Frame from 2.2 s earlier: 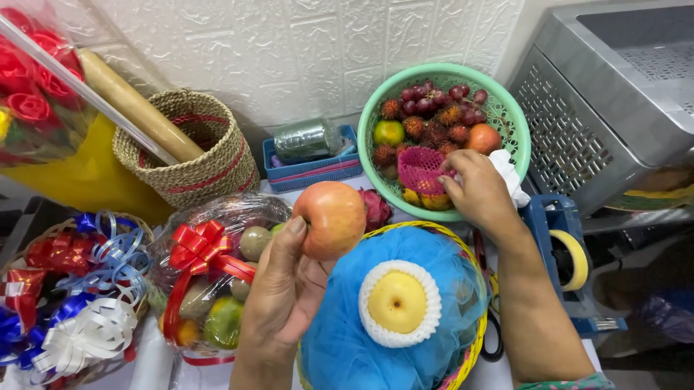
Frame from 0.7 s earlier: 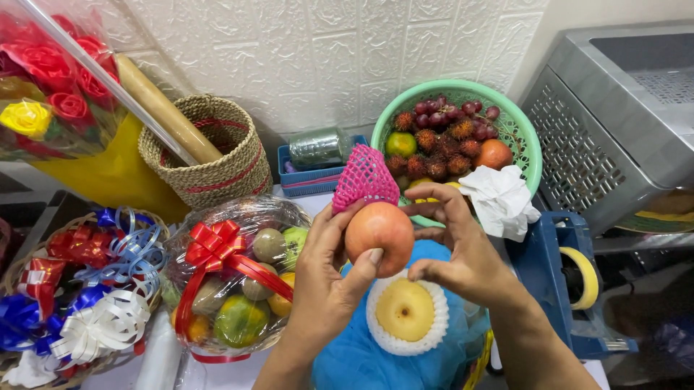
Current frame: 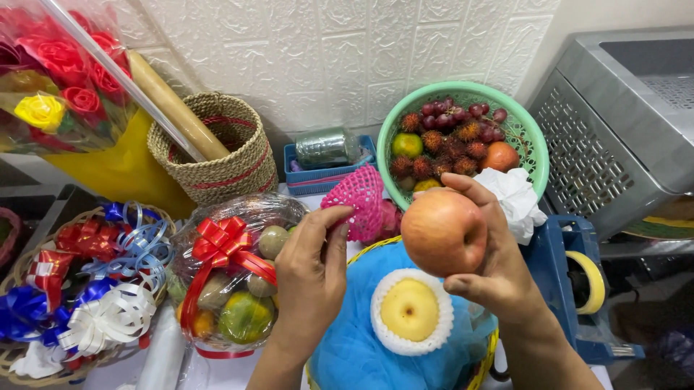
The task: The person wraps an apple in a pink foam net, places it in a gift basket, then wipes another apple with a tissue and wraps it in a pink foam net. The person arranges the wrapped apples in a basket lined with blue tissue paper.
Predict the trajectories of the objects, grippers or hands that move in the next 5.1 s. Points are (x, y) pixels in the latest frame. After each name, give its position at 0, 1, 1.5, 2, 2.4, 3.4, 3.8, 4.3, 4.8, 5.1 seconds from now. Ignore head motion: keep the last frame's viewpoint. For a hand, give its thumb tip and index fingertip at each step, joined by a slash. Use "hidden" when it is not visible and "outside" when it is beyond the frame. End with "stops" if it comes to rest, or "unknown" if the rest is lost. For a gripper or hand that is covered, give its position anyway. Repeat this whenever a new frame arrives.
red-orange apple: (444, 233) (430, 231) (421, 234) (421, 231) (420, 226) (416, 228) (411, 232) (402, 238) (404, 245) (404, 258)
pink foam net: (356, 202) (377, 244) (368, 235) (372, 235) (376, 241) (373, 239) (375, 239) (372, 240) (372, 241) (372, 252)
left hand: (342, 228)/(351, 212) (371, 238)/(350, 216) (342, 225)/(363, 206) (349, 233)/(347, 230) (364, 244)/(369, 220) (365, 253)/(376, 218) (372, 261)/(377, 209) (373, 265)/(382, 204) (376, 265)/(390, 208) (367, 270)/(395, 217)
right hand: (450, 287)/(449, 178) (460, 264)/(418, 195) (438, 275)/(415, 195) (438, 268)/(414, 194) (435, 265)/(422, 188) (433, 267)/(425, 191) (427, 266)/(411, 194) (415, 276)/(410, 197) (403, 288)/(415, 207) (409, 317)/(410, 219)

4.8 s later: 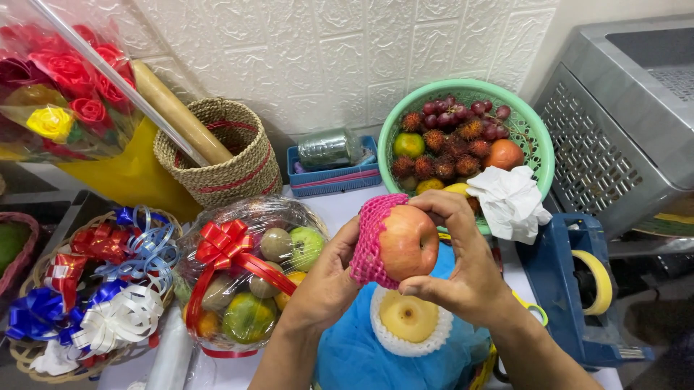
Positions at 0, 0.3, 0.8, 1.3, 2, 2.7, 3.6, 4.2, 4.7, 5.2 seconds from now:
red-orange apple: (404, 243) (405, 256) (421, 303) (428, 315) (429, 318) (422, 254) (400, 252) (399, 250) (397, 245) (393, 252)
pink foam net: (372, 239) (372, 250) (391, 286) (400, 295) (407, 302) (391, 248) (384, 223) (386, 223) (386, 223) (401, 232)
left hand: (375, 263)/(391, 206) (367, 269)/(397, 215) (386, 296)/(427, 267) (400, 304)/(430, 282) (414, 304)/(429, 286) (379, 256)/(393, 228) (372, 245)/(374, 234) (373, 249)/(373, 231) (414, 274)/(377, 205) (397, 276)/(399, 218)
right hand: (402, 286)/(415, 205) (409, 315)/(410, 217) (435, 252)/(408, 250) (441, 258)/(429, 266) (454, 283)/(438, 282) (402, 289)/(420, 209) (385, 258)/(400, 223) (385, 257)/(401, 218) (394, 261)/(407, 213) (422, 249)/(408, 217)

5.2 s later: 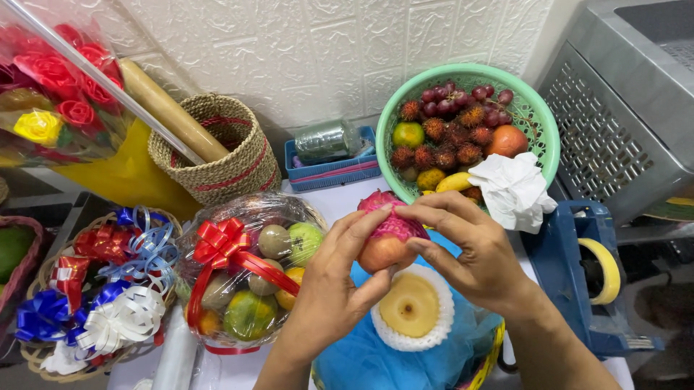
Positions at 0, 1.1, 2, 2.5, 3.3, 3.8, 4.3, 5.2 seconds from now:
red-orange apple: (385, 245) (385, 248) (379, 234) (377, 234) (385, 236) (385, 242) (387, 249) (368, 233)
pink foam net: (393, 224) (387, 227) (380, 211) (382, 213) (392, 213) (388, 217) (390, 224) (365, 215)
left hand: (389, 269)/(390, 209) (380, 272)/(376, 204) (380, 252)/(368, 194) (377, 259)/(371, 194) (383, 257)/(384, 203) (382, 265)/(378, 203) (382, 271)/(382, 202) (368, 244)/(354, 202)
right hand: (415, 241)/(399, 208) (424, 224)/(411, 215) (421, 215)/(417, 206) (423, 232)/(412, 217) (421, 221)/(423, 212) (422, 228)/(406, 211) (414, 240)/(408, 220) (378, 288)/(380, 206)

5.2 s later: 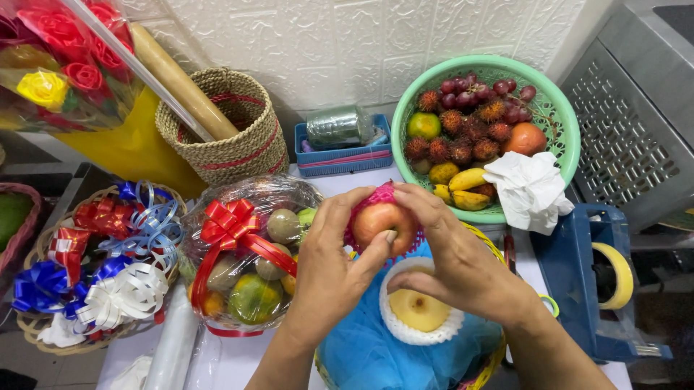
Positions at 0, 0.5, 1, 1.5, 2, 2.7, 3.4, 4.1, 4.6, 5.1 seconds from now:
red-orange apple: (384, 225) (410, 218) (412, 216) (413, 210) (429, 206) (436, 206) (417, 217) (399, 225) (385, 211) (395, 221)
pink foam net: (382, 206) (397, 200) (396, 198) (394, 198) (410, 194) (418, 193) (405, 198) (399, 212) (385, 201) (392, 208)
left hand: (385, 237)/(372, 192) (384, 227)/(371, 202) (384, 227)/(373, 197) (397, 233)/(380, 200) (405, 239)/(382, 222) (393, 241)/(396, 233) (405, 232)/(387, 177) (401, 229)/(388, 181) (376, 211)/(364, 170) (394, 227)/(382, 173)
right hand: (388, 281)/(399, 198) (394, 251)/(423, 180) (395, 257)/(422, 182) (408, 246)/(415, 174) (422, 251)/(442, 169) (417, 247)/(445, 164) (397, 242)/(419, 181) (406, 274)/(422, 172) (442, 193)/(428, 181) (430, 206)/(430, 195)

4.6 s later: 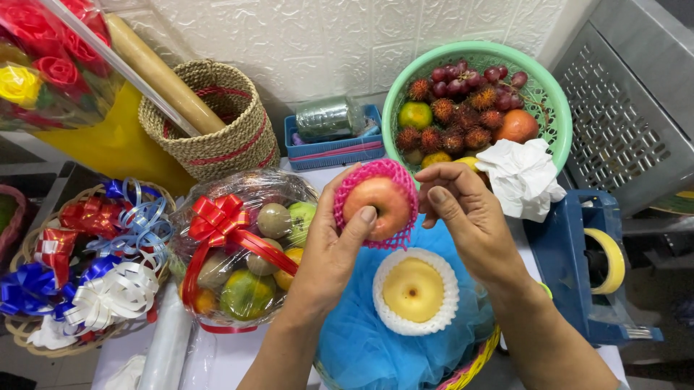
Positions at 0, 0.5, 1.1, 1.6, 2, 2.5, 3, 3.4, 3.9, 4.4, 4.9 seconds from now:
red-orange apple: (376, 207) (387, 217) (388, 217) (371, 204) (378, 207) (381, 204) (374, 202) (378, 205) (376, 207) (381, 209) (375, 206)
left hand: (367, 208)/(354, 165) (385, 223)/(373, 168) (386, 225)/(371, 166) (363, 209)/(351, 162) (369, 211)/(357, 164) (373, 211)/(356, 166) (363, 199)/(366, 179) (366, 204)/(365, 177) (364, 201)/(369, 178) (372, 210)/(374, 182) (375, 227)/(367, 172)
right hand: (434, 187)/(420, 175) (422, 201)/(422, 189) (434, 205)/(428, 193) (428, 204)/(420, 181) (423, 205)/(429, 190) (434, 212)/(428, 200) (411, 230)/(402, 219) (405, 243)/(402, 237) (404, 242)/(389, 234) (395, 249)/(388, 238) (440, 207)/(449, 178)

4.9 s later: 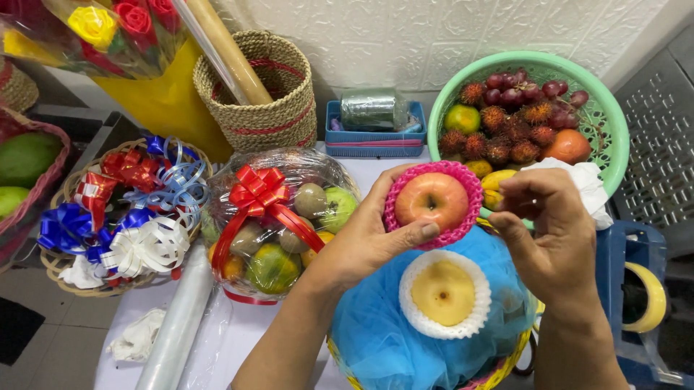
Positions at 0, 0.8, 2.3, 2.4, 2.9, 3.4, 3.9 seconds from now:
red-orange apple: (432, 204) (446, 218) (526, 225) (519, 237) (494, 251) stops
pink foam net: (433, 205) (446, 219) (524, 228) (517, 240) (492, 253) (496, 254) (498, 255)
left hand: (434, 225)/(424, 169) (441, 244)/(441, 177) (468, 309)/(456, 214) (466, 337)/(448, 234) (445, 320)/(435, 245) (447, 326)/(432, 241) (440, 323)/(428, 247)
right hand: (499, 216)/(510, 188) (448, 277)/(474, 167) (510, 260)/(544, 178) (499, 269)/(533, 193) (484, 285)/(499, 212) (488, 292)/(504, 208) (485, 285)/(500, 208)

